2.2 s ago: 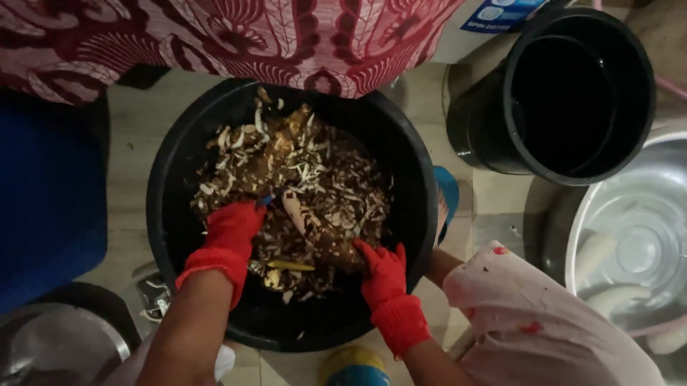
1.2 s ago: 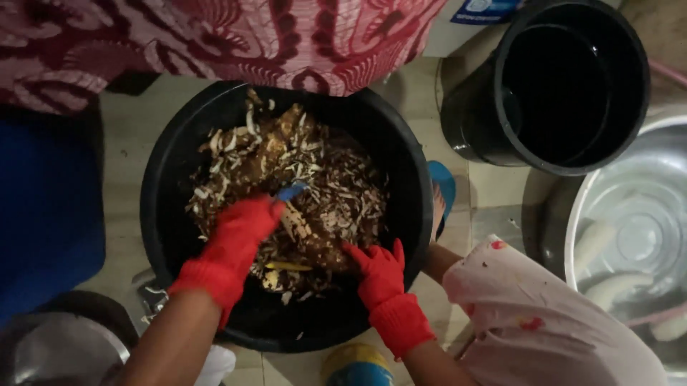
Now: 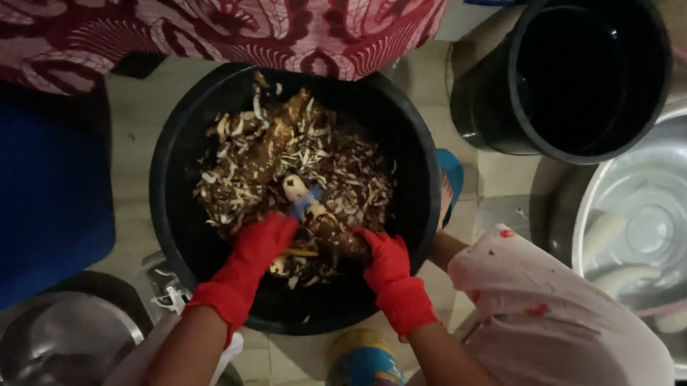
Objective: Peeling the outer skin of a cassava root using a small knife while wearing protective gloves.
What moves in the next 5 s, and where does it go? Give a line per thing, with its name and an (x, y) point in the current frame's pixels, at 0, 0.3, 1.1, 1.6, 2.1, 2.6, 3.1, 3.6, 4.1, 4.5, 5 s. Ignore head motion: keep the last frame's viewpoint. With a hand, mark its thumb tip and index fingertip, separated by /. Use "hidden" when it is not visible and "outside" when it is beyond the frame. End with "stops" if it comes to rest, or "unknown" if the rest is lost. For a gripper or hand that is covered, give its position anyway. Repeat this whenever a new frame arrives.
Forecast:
small blue peeling knife: (302, 204) (289, 191) (310, 216) (303, 214) (282, 183) (289, 203) (294, 201) (294, 196) (305, 207) (281, 194) (295, 194)
left hand: (290, 219)/(280, 228) (284, 207)/(271, 206) (305, 225)/(290, 229) (296, 225)/(281, 230) (285, 195)/(269, 202) (291, 216)/(283, 216) (294, 210)/(284, 209) (296, 208)/(281, 211) (285, 219)/(273, 221) (283, 210)/(274, 211) (293, 199)/(273, 200)
right hand: (368, 274)/(356, 233) (373, 268)/(349, 234) (380, 277)/(341, 239) (382, 285)/(347, 247) (381, 292)/(337, 253) (401, 278)/(352, 243) (403, 279)/(354, 241) (399, 274)/(348, 240) (386, 277)/(345, 246) (374, 280)/(337, 252) (366, 286)/(333, 266)

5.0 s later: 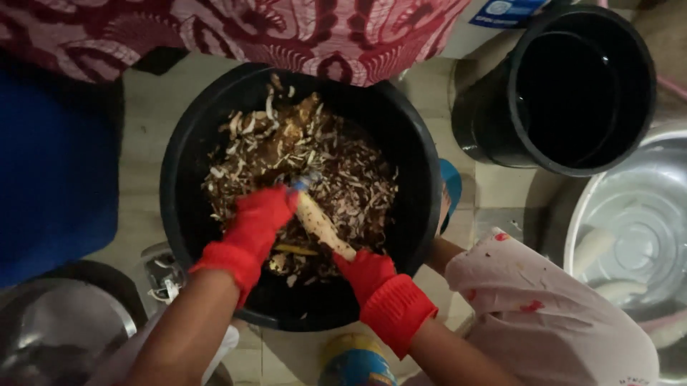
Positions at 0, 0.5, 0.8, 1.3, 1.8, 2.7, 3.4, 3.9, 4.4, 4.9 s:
curved cassava root: (321, 225) (330, 209) (344, 224) (346, 221) (362, 241) (358, 225) (360, 221) (362, 217) stops
small blue peeling knife: (298, 187) (334, 184) (328, 202) (316, 241) (336, 245) (316, 205) (338, 203) (341, 206) (337, 212) (289, 187)
left hand: (297, 191)/(277, 192) (322, 235)/(335, 192) (354, 256)/(346, 208) (332, 199)/(313, 189) (331, 255)/(329, 242) (317, 224)/(314, 227) (331, 216)/(328, 222) (336, 221)/(329, 214) (330, 221)/(324, 216) (298, 192)/(291, 203)
right hand: (364, 277)/(333, 256) (343, 250)/(338, 225) (334, 235)/(328, 194) (336, 276)/(358, 221) (350, 260)/(355, 241) (365, 244)/(365, 239) (368, 239)/(368, 236) (374, 234)/(372, 233) (377, 227)/(378, 227) (365, 242)/(370, 233)

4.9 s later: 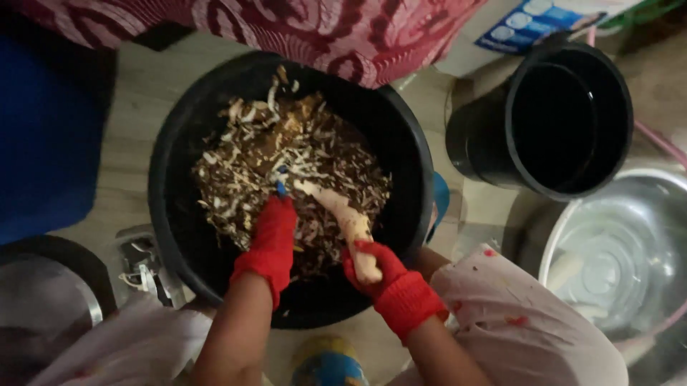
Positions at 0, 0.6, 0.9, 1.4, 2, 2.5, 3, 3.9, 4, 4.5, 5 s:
small blue peeling knife: (281, 188) (330, 208) (334, 207) (331, 199) (329, 204) (297, 197) (309, 195) (316, 198) (314, 199) (291, 192) (294, 201)
left hand: (290, 194)/(281, 204) (328, 224)/(314, 227) (334, 231)/(316, 234) (325, 222)/(312, 226) (324, 218)/(312, 225) (306, 203)/(297, 208) (317, 209)/(308, 224) (310, 208)/(300, 210) (309, 212)/(300, 216) (292, 195)/(283, 201) (295, 214)/(293, 221)
right hand: (353, 249)/(358, 241) (341, 263)/(351, 245) (342, 265)/(348, 249) (339, 262)/(352, 234) (346, 262)/(355, 236) (351, 269)/(359, 235) (342, 267)/(367, 225) (347, 268)/(374, 223) (347, 269)/(374, 222) (349, 274)/(369, 225) (357, 267)/(365, 218)

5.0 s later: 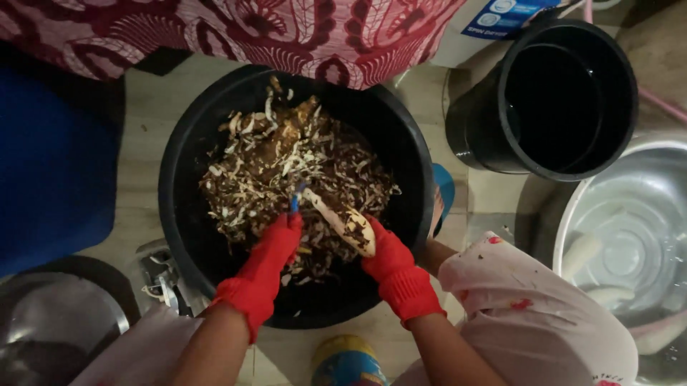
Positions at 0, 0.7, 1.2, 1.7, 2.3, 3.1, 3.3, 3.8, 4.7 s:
curved cassava root: (343, 223) (345, 218) (346, 225) (347, 222) (343, 234) (342, 232) (339, 234) (338, 233) (332, 240)
small blue peeling knife: (295, 203) (328, 213) (295, 201) (330, 217) (327, 227) (336, 237) (298, 208) (321, 215) (328, 243)
left hand: (297, 215)/(297, 222) (323, 222)/(310, 219) (295, 212)/(283, 213) (323, 225)/(314, 230) (331, 242)/(311, 250) (325, 245)/(313, 235) (300, 219)/(284, 218) (312, 224)/(298, 222) (321, 239)/(310, 245)
right hand: (362, 262)/(367, 213) (360, 263)/(372, 210) (365, 256)/(367, 214) (370, 257)/(370, 210) (356, 269)/(361, 233) (362, 276)/(360, 225) (356, 270)/(360, 227) (368, 265)/(354, 236) (353, 271)/(355, 233)

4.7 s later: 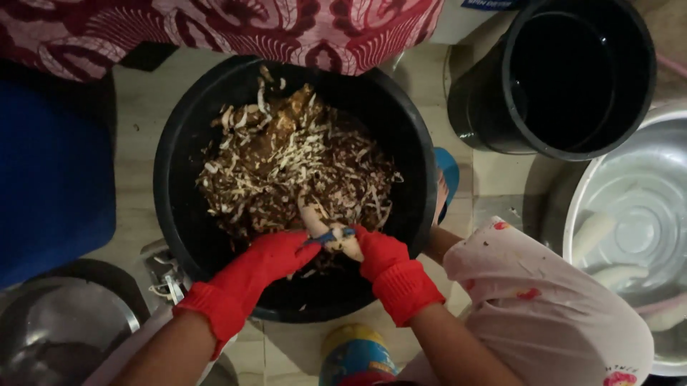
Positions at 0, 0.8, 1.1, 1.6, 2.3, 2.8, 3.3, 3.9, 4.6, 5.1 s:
curved cassava root: (331, 234) (328, 237) (323, 235) (329, 234) (337, 234) (352, 232) (350, 232) stops
small blue peeling knife: (327, 237) (320, 229) (293, 189) (301, 197) (292, 198) (308, 202) (306, 209) (318, 207) (335, 226) (312, 213)
left hand: (320, 233)/(309, 240) (309, 221)/(298, 236) (294, 200)/(279, 196) (298, 207)/(286, 206) (292, 208)/(288, 215) (309, 216)/(307, 221) (312, 217)/(319, 236) (305, 208)/(301, 216) (329, 236)/(310, 241) (308, 225)/(297, 225)
right hand: (353, 265)/(354, 225) (352, 270)/(348, 237) (352, 268)/(351, 233) (361, 267)/(358, 239) (376, 270)/(377, 251) (373, 267)/(383, 247) (368, 267)/(380, 246) (396, 252)/(399, 239) (393, 258)/(374, 221) (400, 263)/(377, 233)

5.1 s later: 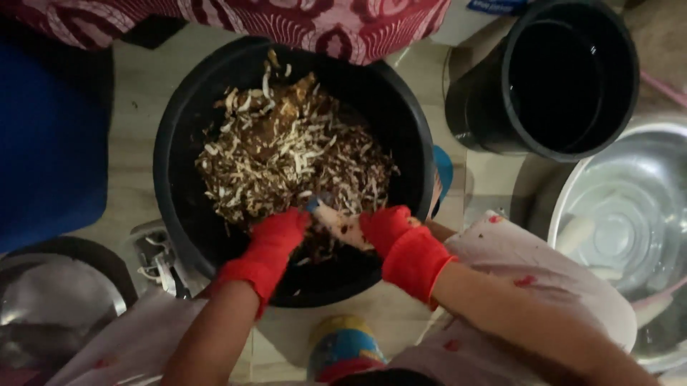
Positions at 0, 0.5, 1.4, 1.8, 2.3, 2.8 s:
curved cassava root: (345, 226) (339, 232) (344, 231) (341, 235) (328, 230) (329, 216)
small blue peeling knife: (311, 205) (288, 193) (339, 232) (274, 198) (276, 202) (280, 213)
left hand: (307, 216)/(295, 216) (289, 199)/(280, 212) (339, 241)/(329, 247) (279, 213)/(268, 216) (287, 231)/(287, 230) (300, 239)/(288, 230)
right hand: (395, 256)/(374, 228) (383, 250)/(361, 225) (396, 240)/(391, 234) (400, 255)/(386, 242) (363, 267)/(370, 253) (355, 278)/(346, 236)

